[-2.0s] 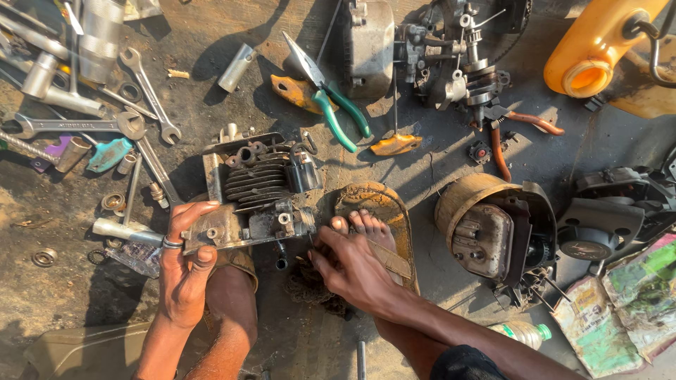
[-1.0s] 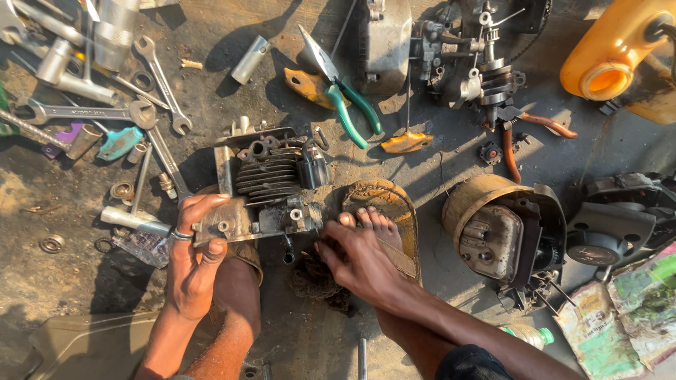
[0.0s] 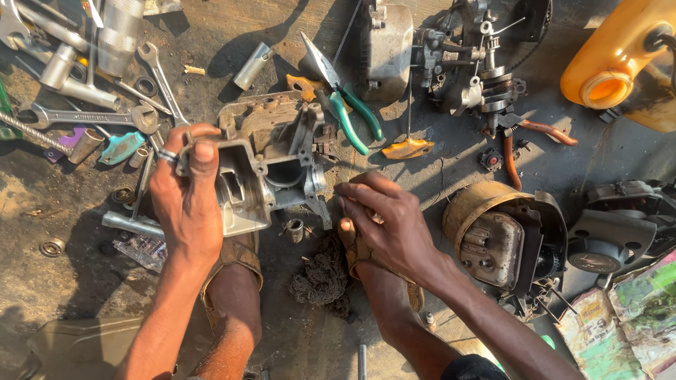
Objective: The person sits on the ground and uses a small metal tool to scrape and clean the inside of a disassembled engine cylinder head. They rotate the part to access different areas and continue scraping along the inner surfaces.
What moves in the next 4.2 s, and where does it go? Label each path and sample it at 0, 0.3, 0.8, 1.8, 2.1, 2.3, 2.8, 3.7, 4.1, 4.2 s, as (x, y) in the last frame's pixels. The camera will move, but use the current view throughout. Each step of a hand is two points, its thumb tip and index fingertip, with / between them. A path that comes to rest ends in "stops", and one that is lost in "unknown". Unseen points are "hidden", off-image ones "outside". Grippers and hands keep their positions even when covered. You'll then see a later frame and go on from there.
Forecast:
finned metal engine cylinder block: (260, 164) (258, 167) (257, 168) (253, 180) (250, 183) stops
small thin metal scraping tool: (335, 194) (326, 185) (320, 191) (313, 207) (311, 209) (311, 213) (306, 226) stops
left hand: (205, 152)/(218, 144) (205, 137)/(217, 137) (211, 138)/(217, 137) (214, 158)/(218, 141) (212, 163)/(220, 148) (215, 163)/(218, 144) (214, 173)/(216, 149) stops
right hand: (345, 203)/(340, 187) (341, 195)/(332, 180) (336, 206)/(326, 189) (330, 218)/(319, 208) (328, 219)/(318, 212) (327, 219)/(315, 223) (319, 229)/(315, 223) (320, 231)/(314, 223) (320, 226)/(309, 219) (318, 225)/(308, 221)

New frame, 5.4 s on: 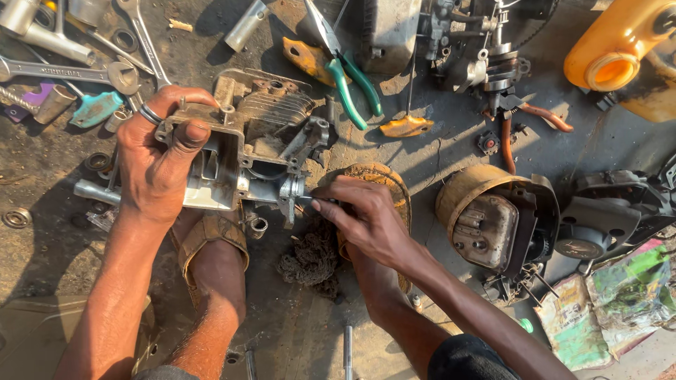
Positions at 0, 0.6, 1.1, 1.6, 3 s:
finned metal engine cylinder block: (245, 151) (245, 153) (248, 145) (256, 148) (262, 142)
small thin metal scraping tool: (305, 198) (303, 198) hidden hidden (363, 219)
dark greasy rag: (311, 260) (311, 260) (315, 274) (313, 250) (308, 243)
left hand: (209, 127)/(212, 109) (208, 132)/(212, 117) (216, 125)/(217, 112) (221, 128)/(225, 107) (234, 127)/(232, 105)
right hand: (319, 208)/(315, 199) (309, 195)/(300, 191) (307, 265)/(287, 271) (301, 208)/(303, 176) (365, 208)/(365, 233)

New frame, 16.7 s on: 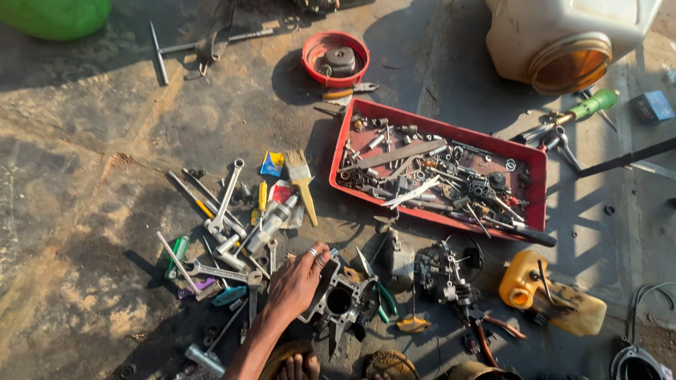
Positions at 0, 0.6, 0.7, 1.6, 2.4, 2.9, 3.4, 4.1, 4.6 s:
finned metal engine cylinder block: (336, 300) (328, 315) (329, 312) (340, 311) (342, 311) stops
small thin metal scraping tool: hidden (398, 354) (391, 352) (372, 326) (369, 326) (376, 328) (371, 331) (370, 335) (373, 336)
left hand: (326, 255)/(323, 245) (339, 263)/(336, 257) (343, 265)/(340, 260) (348, 260)/(345, 253) (346, 261)/(345, 253) (347, 262)/(345, 254) (345, 263)/(341, 257) (343, 263)/(346, 254) (344, 264)/(347, 255)
right hand: outside (415, 363)/(408, 349) (405, 359)/(400, 348) (380, 330)/(380, 321) (378, 330)/(376, 324) (382, 331)/(378, 325) (382, 332)/(377, 327) (382, 336)/(378, 333) (382, 340)/(379, 336)

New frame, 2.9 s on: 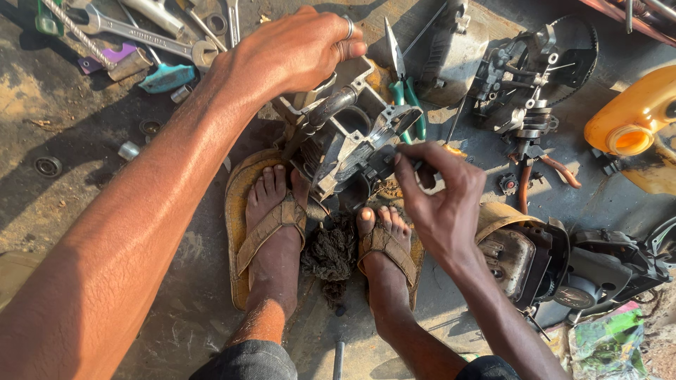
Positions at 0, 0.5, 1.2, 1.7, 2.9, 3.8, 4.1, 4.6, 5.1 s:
finned metal engine cylinder block: (349, 127) (350, 128) (345, 129) (348, 130) (351, 130) (350, 132) (333, 130) (310, 140) (309, 142)
small thin metal scraping tool: (392, 153) (385, 156) (382, 161) (385, 163) (399, 152) (383, 164) (357, 170) (330, 182) (321, 188)
left hand: (365, 47)/(363, 34) (361, 49)/(356, 39) (359, 47)/(365, 33) (359, 49)/(366, 35) (367, 53)/(375, 38) (363, 51)/(368, 39) (346, 46)/(351, 32) (319, 60)/(323, 50) (317, 65)/(323, 45)
right hand: (400, 158)/(396, 149) (400, 161)/(394, 152) (397, 165)/(393, 160) (397, 170)/(393, 163) (405, 158)/(405, 157) (396, 170)/(395, 163) (370, 186)/(372, 179) (338, 202)/(336, 191) (326, 205)/(321, 193)

